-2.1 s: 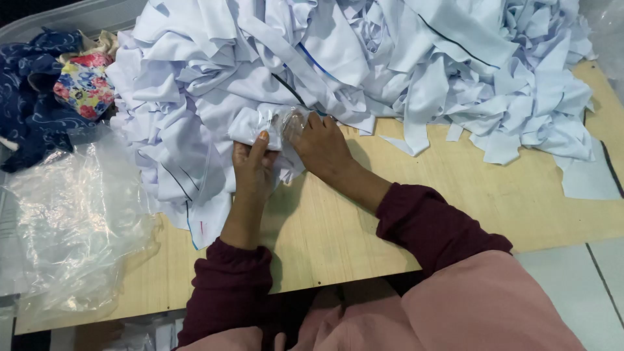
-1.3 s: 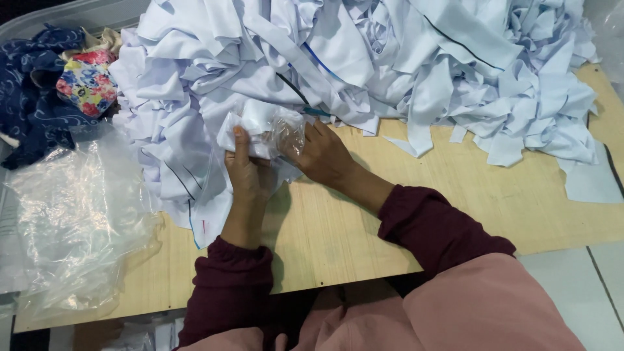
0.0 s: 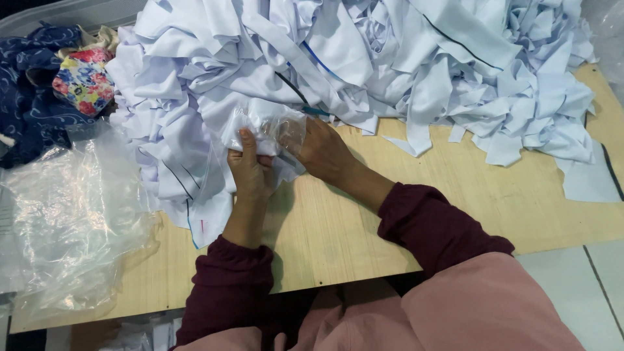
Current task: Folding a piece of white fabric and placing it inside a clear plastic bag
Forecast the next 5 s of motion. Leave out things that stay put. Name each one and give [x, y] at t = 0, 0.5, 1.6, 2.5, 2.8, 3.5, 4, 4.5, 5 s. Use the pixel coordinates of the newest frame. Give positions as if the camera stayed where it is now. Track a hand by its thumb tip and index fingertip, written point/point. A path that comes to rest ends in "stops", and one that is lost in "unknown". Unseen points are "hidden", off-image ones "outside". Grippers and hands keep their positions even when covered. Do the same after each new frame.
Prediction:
clear plastic bag: [270, 130] [272, 125] [271, 131] [261, 134] [257, 131] [290, 125] [312, 125] [311, 130] [310, 131]
folded white fabric bundle: [252, 127] [253, 123] [257, 129] [240, 129] [236, 128] [275, 125] [305, 132] [305, 138] [303, 138]
left hand: [243, 124]/[253, 130] [269, 132]/[258, 122] [266, 125]/[262, 128] [239, 128]/[235, 121] [240, 128]/[233, 121] [281, 131]/[270, 122] [297, 144]/[288, 130] [305, 147]/[291, 126] [305, 145]/[289, 122]
right hand: [270, 139]/[287, 138] [289, 139]/[294, 132] [289, 136]/[291, 140] [290, 150]/[297, 165] [284, 151]/[277, 143] [294, 126]/[305, 122] [320, 117]/[328, 106] [321, 120]/[322, 115] [311, 127]/[314, 122]

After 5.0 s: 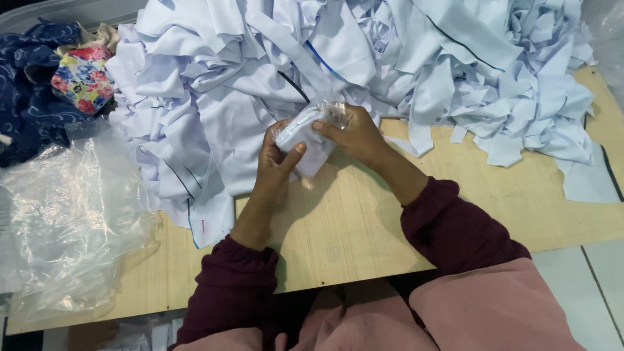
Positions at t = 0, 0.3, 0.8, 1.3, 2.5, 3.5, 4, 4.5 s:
clear plastic bag: [312, 132] [310, 133] [312, 143] [310, 137] [315, 125] [324, 140] [326, 147] [326, 147]
folded white fabric bundle: [305, 138] [303, 140] [307, 153] [302, 144] [304, 138] [310, 160] [312, 169] [310, 174]
left hand: [307, 145]/[291, 122] [304, 147]/[290, 122] [300, 148]/[297, 128] [299, 142]/[291, 124] [283, 141]/[281, 117] [313, 171]/[297, 144] [307, 172]/[306, 140] [306, 173]/[304, 160]
right hand: [313, 127]/[316, 122] [308, 136]/[312, 122] [308, 130]/[313, 135] [308, 136]/[313, 129] [316, 124]/[328, 110] [353, 141]/[340, 126] [348, 133]/[343, 125] [348, 127]/[352, 122]

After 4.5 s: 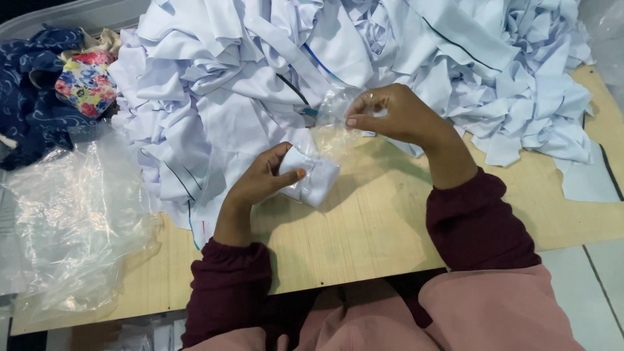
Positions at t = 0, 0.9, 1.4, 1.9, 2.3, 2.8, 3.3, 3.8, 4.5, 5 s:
clear plastic bag: [325, 148] [322, 162] [318, 164] [316, 167] [317, 168] [315, 167] [311, 165] [311, 157] stops
left hand: [305, 175]/[303, 162] [306, 176]/[304, 164] [306, 175]/[303, 165] [304, 172]/[303, 163] [307, 172]/[304, 163] [304, 170]/[302, 160] [302, 164]/[299, 155] [299, 160]/[294, 148] stops
right hand: [345, 129]/[350, 124] [340, 142]/[325, 128] [325, 162]/[318, 155] [321, 167]/[314, 165] [333, 164]/[331, 169] [323, 172]/[329, 168] [324, 167]/[330, 161] [322, 151]/[321, 155] [320, 160]/[321, 155] [321, 166]/[323, 159]

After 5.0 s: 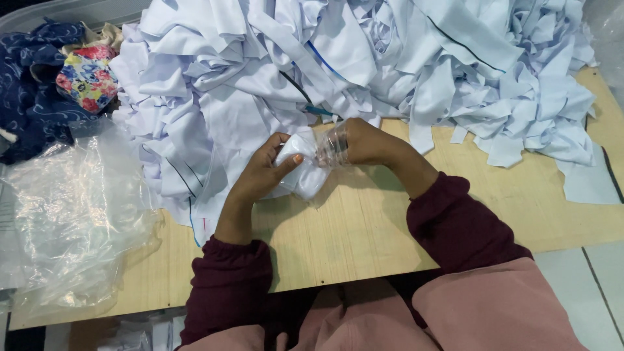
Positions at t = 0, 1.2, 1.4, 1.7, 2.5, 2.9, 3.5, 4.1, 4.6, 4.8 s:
clear plastic bag: [314, 158] [317, 119] [337, 134] [337, 137] [339, 160] [332, 171] [323, 165] [298, 117] [295, 123] [296, 127]
folded white fabric bundle: [303, 168] [301, 142] [321, 154] [318, 157] [320, 183] [319, 185] [317, 180] [296, 149] [301, 147] [302, 152]
left hand: [301, 157]/[299, 147] [292, 135]/[292, 130] [343, 174]/[322, 151] [298, 142]/[294, 133] [309, 169]/[310, 159] [310, 169]/[312, 161] [308, 161]/[308, 152] [277, 132]/[275, 130] [292, 136]/[284, 129] [287, 135]/[283, 133]
right hand: [324, 165]/[325, 159] [374, 102]/[360, 101] [365, 116]/[364, 109] [363, 97]/[366, 104] [374, 134]/[347, 129] [335, 153]/[340, 157] [325, 169]/[327, 165] [346, 88]/[340, 90] [313, 149]/[310, 128] [312, 154]/[307, 133]

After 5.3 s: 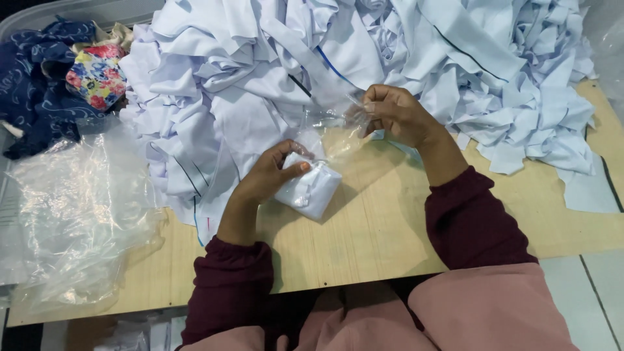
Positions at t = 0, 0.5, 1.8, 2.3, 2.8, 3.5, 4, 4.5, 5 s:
clear plastic bag: [324, 156] [294, 185] [263, 175] stops
folded white fabric bundle: [308, 185] [277, 209] [250, 193] stops
tapered white fabric piece: hidden hidden outside outside outside [355, 158] [360, 145] [377, 143] [342, 142]
left hand: [309, 165]/[306, 156] [277, 185]/[272, 174] outside outside outside [350, 154]/[332, 144] [346, 140]/[331, 150] [343, 134]/[342, 134] [269, 134]/[264, 130]
right hand: [361, 106]/[361, 109] [306, 149]/[304, 138] outside outside outside [355, 142]/[361, 140] [386, 108]/[379, 116] [398, 92]/[392, 106] [410, 117]/[411, 102]

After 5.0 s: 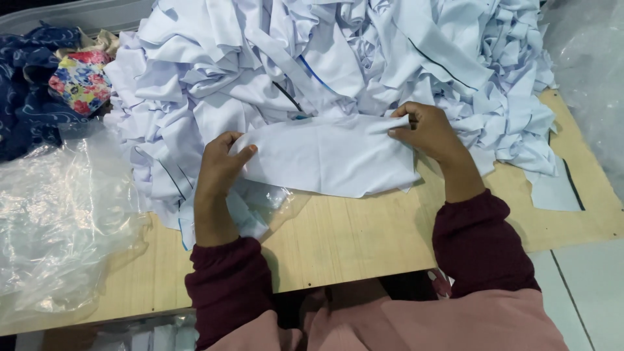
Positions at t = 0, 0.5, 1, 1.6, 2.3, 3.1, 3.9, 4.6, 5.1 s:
tapered white fabric piece: [327, 156] [307, 145] [303, 143] [306, 145] [324, 169] [312, 165] [283, 177] stops
long white fabric piece: hidden [478, 109] [489, 116] [489, 116] [489, 116] [489, 116] [408, 146] [409, 124] [338, 169]
left hand: [255, 148]/[250, 144] [237, 133]/[239, 147] [241, 125]/[242, 134] [232, 125]/[235, 134] [250, 168]/[246, 167] [365, 183]/[363, 182] [335, 163]/[337, 157] [312, 145]/[315, 145] [269, 166]/[262, 166]
right hand: [391, 133]/[391, 118] [557, 62]/[550, 57] [377, 140]/[381, 133] [393, 118]/[392, 110] [392, 131]/[400, 103] [406, 149]/[414, 137] [471, 101]/[465, 93] [504, 100]/[500, 93] [395, 128]/[394, 127]

